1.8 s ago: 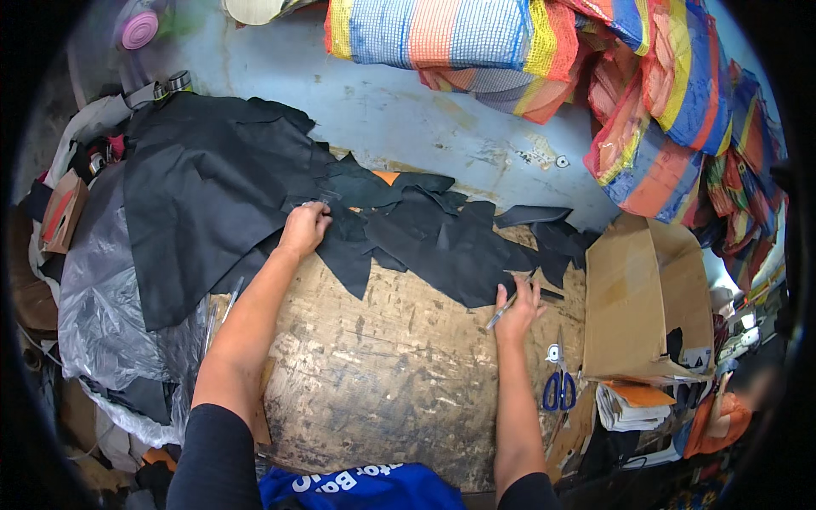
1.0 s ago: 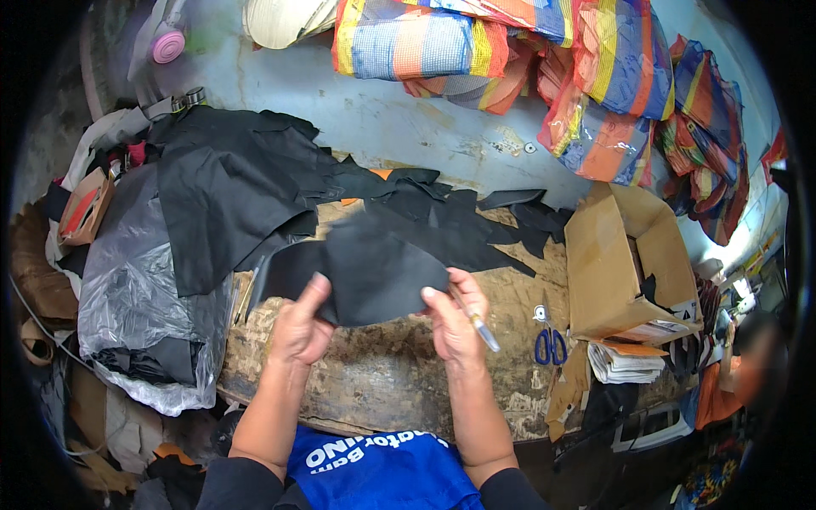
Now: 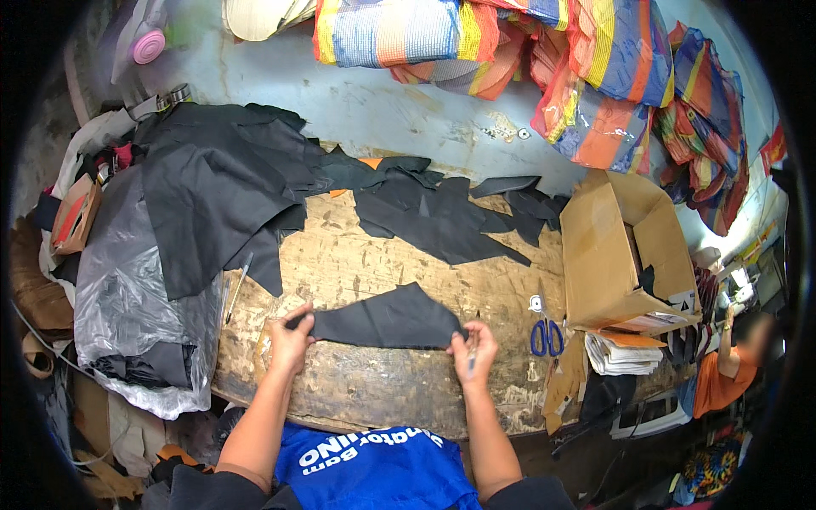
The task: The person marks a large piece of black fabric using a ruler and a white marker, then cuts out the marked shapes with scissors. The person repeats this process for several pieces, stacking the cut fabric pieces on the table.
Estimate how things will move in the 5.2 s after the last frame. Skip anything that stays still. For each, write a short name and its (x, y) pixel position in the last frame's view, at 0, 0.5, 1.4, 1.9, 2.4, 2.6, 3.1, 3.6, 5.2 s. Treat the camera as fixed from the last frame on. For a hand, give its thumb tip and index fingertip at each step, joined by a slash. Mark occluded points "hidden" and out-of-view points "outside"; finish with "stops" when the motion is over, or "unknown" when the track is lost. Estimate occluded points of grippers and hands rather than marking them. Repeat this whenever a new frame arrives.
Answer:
pen with clear barrel: (473, 354) (472, 341) (473, 298) (468, 298) (465, 294) (446, 303) (407, 299) (479, 320) (300, 373)
triangular black fabric piece: (386, 321) (387, 312) (413, 248) stops
curved black fabric piece: hidden hidden hidden (330, 170) (305, 143) (344, 157) (338, 281) (315, 280) outside
left hand: (312, 312)/(311, 300) (320, 311)/(307, 287) (347, 190)/(340, 184) (347, 194)/(341, 195) (287, 150)/(291, 151) (281, 151)/(302, 137) (288, 230)/(311, 222) (220, 228)/(243, 219) unknown
right hand: (452, 332)/(463, 325) (456, 322)/(466, 319) (465, 285)/(477, 280) (461, 285)/(474, 279) (458, 280)/(471, 274) (425, 285)/(442, 266) (378, 308)/(389, 255) (431, 301)/(440, 287) (281, 385)/(275, 356)

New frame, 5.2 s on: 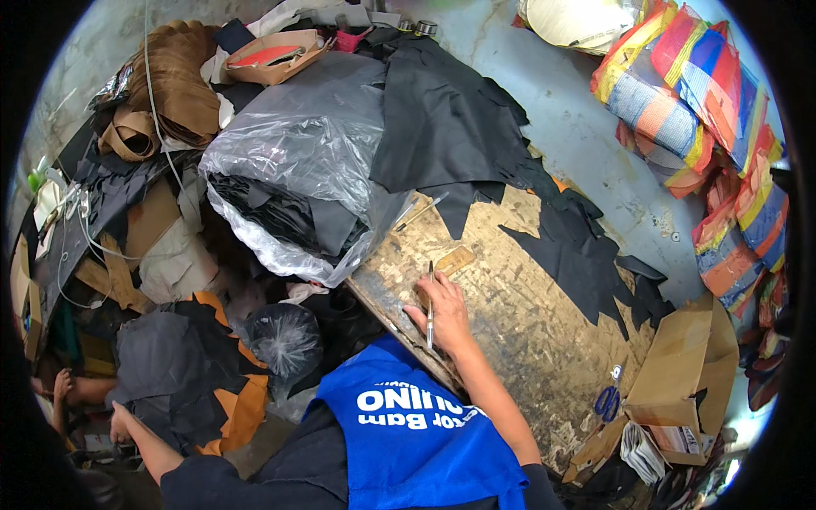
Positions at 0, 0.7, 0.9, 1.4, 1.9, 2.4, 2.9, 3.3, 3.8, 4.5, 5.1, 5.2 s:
pen with clear barrel: (430, 310) (441, 318) (457, 312) (571, 346) (596, 374) (569, 399) (536, 393) (534, 392) (538, 394) (543, 392) stops
tapered black fabric piece: hidden (341, 239) (354, 251) (442, 311) (495, 320) (499, 319) (500, 302) (501, 318) (507, 309) stops
left hand: (104, 375)/(106, 387) (353, 270)/(347, 280) (410, 336)/(413, 323) (415, 262)/(438, 261) (442, 228)/(464, 235) (481, 258)/(485, 239) (529, 382)/(544, 351) (509, 265)/(503, 237) (493, 256)/(499, 223) (323, 181)/(320, 136) (284, 169)/(279, 165) (289, 173)/(292, 156)
right hand: (405, 310)/(418, 284) (417, 311)/(424, 292) (430, 303)/(412, 288) (534, 345)/(547, 326) (565, 369)/(580, 354) (545, 385)/(558, 378) (538, 376)/(543, 375) (536, 376)/(541, 377) (540, 375)/(545, 377) (545, 373)/(549, 375) stops

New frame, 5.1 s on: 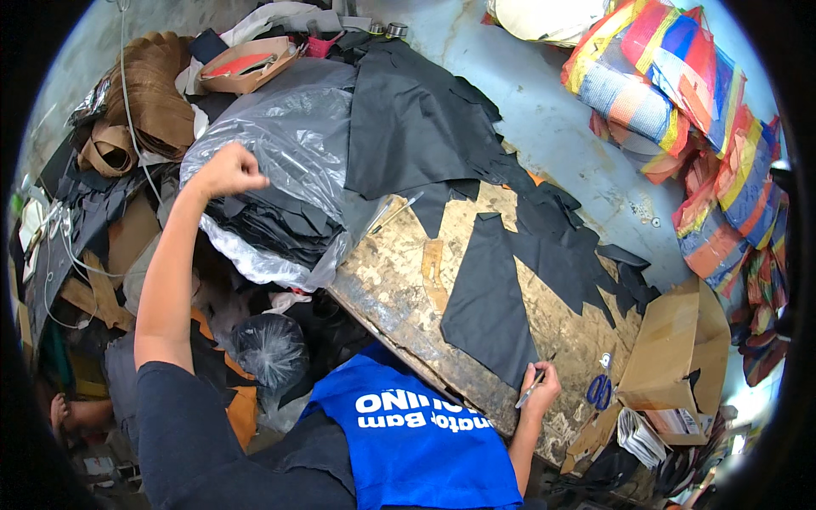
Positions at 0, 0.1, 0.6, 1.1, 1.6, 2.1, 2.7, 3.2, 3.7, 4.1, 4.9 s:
pen with clear barrel: (534, 382) (534, 382) (533, 384) (531, 386) (530, 387) (532, 385) (566, 407) (549, 382) (576, 356) (578, 369) (614, 337)
long jagged black fabric piece: hidden hidden hidden (263, 165) (263, 186) (433, 238) (523, 343) (493, 351) (495, 348) (506, 341) (526, 342)
clear plastic bag of fabric scraps: (274, 172) (275, 170) (287, 162) (296, 152) (430, 192) stops
left hand: (258, 177)/(253, 173) (264, 181)/(266, 164) (264, 171)/(277, 135) (261, 158)/(270, 143) (266, 169)/(260, 172) (455, 190)/(457, 201) (448, 384)/(469, 372) (393, 290)/(365, 231) (393, 283)/(383, 251) (422, 266)/(416, 220) (438, 315)/(449, 278)

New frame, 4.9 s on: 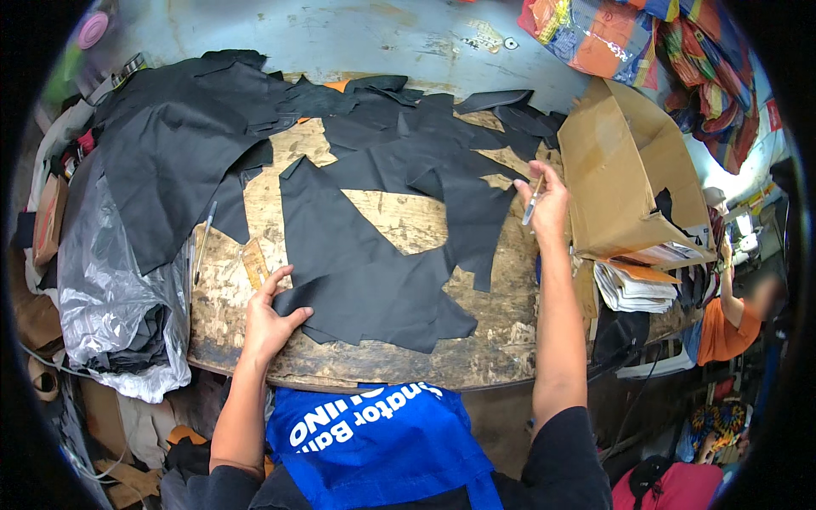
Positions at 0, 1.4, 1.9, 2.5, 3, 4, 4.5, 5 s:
pen with clear barrel: (533, 199) (552, 274) (495, 308) (507, 272) (534, 267) (469, 323) (467, 325) (484, 323)
long jagged black fabric piece: (414, 280) (407, 292) (407, 292) (409, 291) (406, 303) (304, 287) (356, 301) (344, 303)
angled cardboard ruler template: (255, 265) (254, 255) (347, 291) (344, 290) (253, 312) (69, 142) (303, 276) (338, 294)
left hand: (307, 313)/(291, 268) (260, 267)/(246, 254) (345, 310)/(343, 285) (339, 306)/(336, 277) (245, 331)/(267, 306) (60, 150)/(67, 130) (280, 285)/(297, 252) (280, 341)/(284, 316)
right hand: (526, 184)/(536, 168) (552, 260)/(566, 252) (485, 273)/(491, 267) (487, 251)/(507, 239) (511, 236)/(528, 228) (427, 290)/(447, 280) (454, 299)/(466, 296) (469, 301)/(482, 296)

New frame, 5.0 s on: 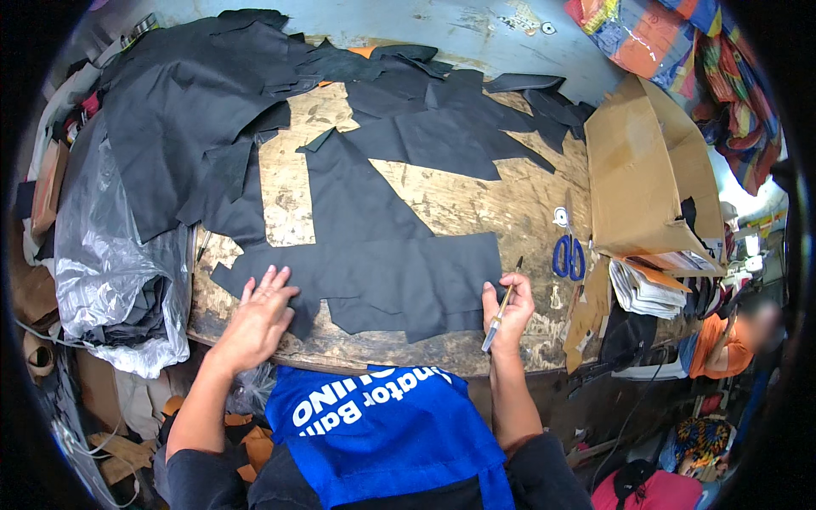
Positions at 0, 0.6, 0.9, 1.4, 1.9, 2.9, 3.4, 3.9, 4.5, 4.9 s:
pen with clear barrel: (500, 310) (474, 331) (485, 284) (548, 269) (524, 274) (507, 320) (492, 318) (491, 319) (490, 318) (510, 319)
angled cardboard ruler template: (353, 271) (401, 299) (439, 276) (437, 266) (436, 265) (439, 289) stops
left hand: (287, 316)/(292, 289) (386, 294)/(405, 310) (464, 344)/(462, 297) (460, 333)/(449, 280) (461, 333)/(456, 278) (428, 327)/(437, 286) (420, 326)/(434, 301) (428, 338)/(439, 315) (437, 373)/(450, 344) (437, 371)/(450, 341)
right hand: (486, 286)/(501, 282) (444, 311)/(461, 295) (470, 266)/(486, 242) (526, 249)/(519, 241) (504, 249)/(500, 239) (484, 295)/(496, 278) (475, 299)/(496, 278) (475, 299)/(497, 279) (477, 299)/(498, 277) (500, 291)/(520, 278)

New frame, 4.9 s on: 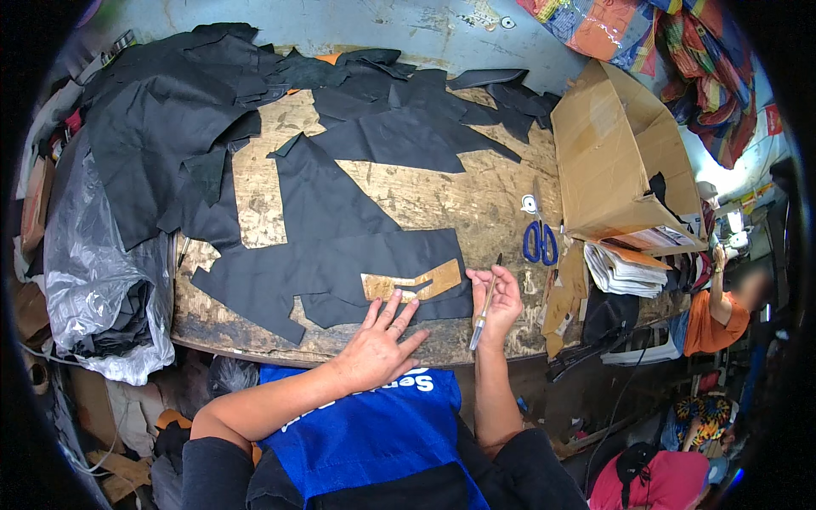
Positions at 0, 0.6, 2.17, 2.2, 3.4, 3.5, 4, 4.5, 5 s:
pen with clear barrel: (485, 307) (471, 304) (403, 261) (403, 260) (492, 270) (499, 281) (429, 300) (462, 288) (504, 271)
angled cardboard ruler template: (413, 284) (414, 285) (442, 282) (442, 281) (436, 277) (443, 278) (430, 281) (421, 285) (422, 286)
left hand: (415, 363)/(425, 333) (414, 363)/(424, 305) (438, 381)/(421, 323) (438, 382)/(420, 323) (447, 321)/(430, 288) (453, 305)/(430, 285) (450, 246)/(434, 264) (448, 247)/(429, 275) (450, 254)/(432, 275)
right hand: (472, 280)/(491, 266) (460, 283)/(480, 266) (373, 273)/(377, 273) (373, 273)/(376, 273) (472, 259)/(475, 259) (473, 279)/(477, 278) (396, 300)/(400, 297) (424, 294)/(428, 292) (473, 274)/(474, 277)

